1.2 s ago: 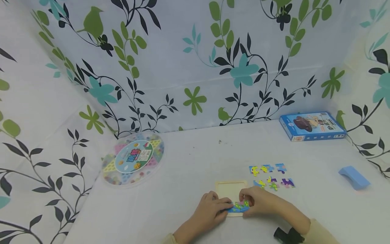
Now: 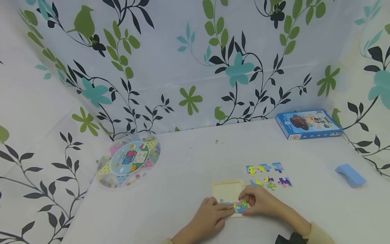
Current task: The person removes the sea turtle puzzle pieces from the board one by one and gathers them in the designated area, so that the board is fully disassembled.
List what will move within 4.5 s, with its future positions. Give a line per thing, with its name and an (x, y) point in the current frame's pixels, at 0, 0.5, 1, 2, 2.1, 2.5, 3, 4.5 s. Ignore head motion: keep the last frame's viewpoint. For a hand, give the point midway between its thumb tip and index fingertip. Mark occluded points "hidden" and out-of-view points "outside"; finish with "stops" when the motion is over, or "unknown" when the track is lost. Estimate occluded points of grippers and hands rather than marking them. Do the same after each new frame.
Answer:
pink, green and blue corner puzzle piece: (243, 205) (243, 206) (243, 205) (242, 204) (242, 204) (242, 203) (241, 203) (264, 199)
right hand: (237, 205) (238, 206) (238, 205) (235, 203) (236, 202) (236, 202) (235, 203) (257, 198)

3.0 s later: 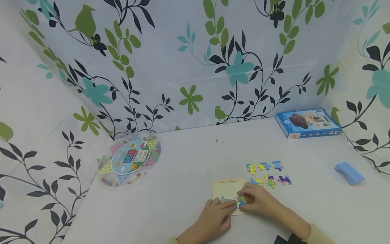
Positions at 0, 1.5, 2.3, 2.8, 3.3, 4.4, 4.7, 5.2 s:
pink, green and blue corner puzzle piece: (241, 201) (264, 197) (296, 187) (295, 192) stops
left hand: (230, 211) (230, 210) (230, 211) (231, 211) (231, 211) (228, 210) (226, 210) (223, 207)
right hand: (235, 201) (257, 196) (289, 187) (288, 191) (289, 194) (254, 183) (241, 187) (232, 201)

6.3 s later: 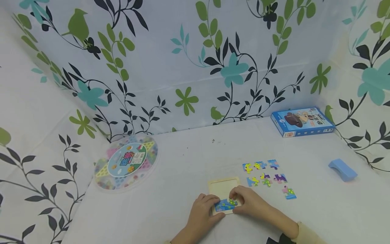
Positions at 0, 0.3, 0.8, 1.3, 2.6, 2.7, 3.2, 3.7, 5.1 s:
blue and green edge puzzle piece: (230, 204) (230, 204) (230, 205) (234, 207) (270, 197) (272, 197) (274, 197) stops
right hand: (227, 204) (227, 205) (228, 205) (232, 207) (266, 197) (268, 196) (271, 197) (270, 196) (221, 204)

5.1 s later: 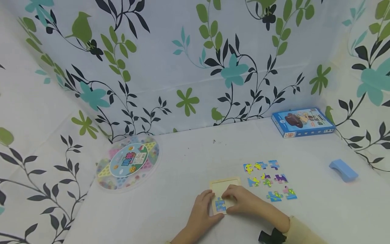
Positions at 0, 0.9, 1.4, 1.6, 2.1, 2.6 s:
blue corner puzzle piece: (221, 205) (220, 205) (224, 202) (233, 199) (255, 197) (260, 198)
right hand: (221, 204) (219, 205) (223, 201) (232, 198) (253, 197) (257, 198)

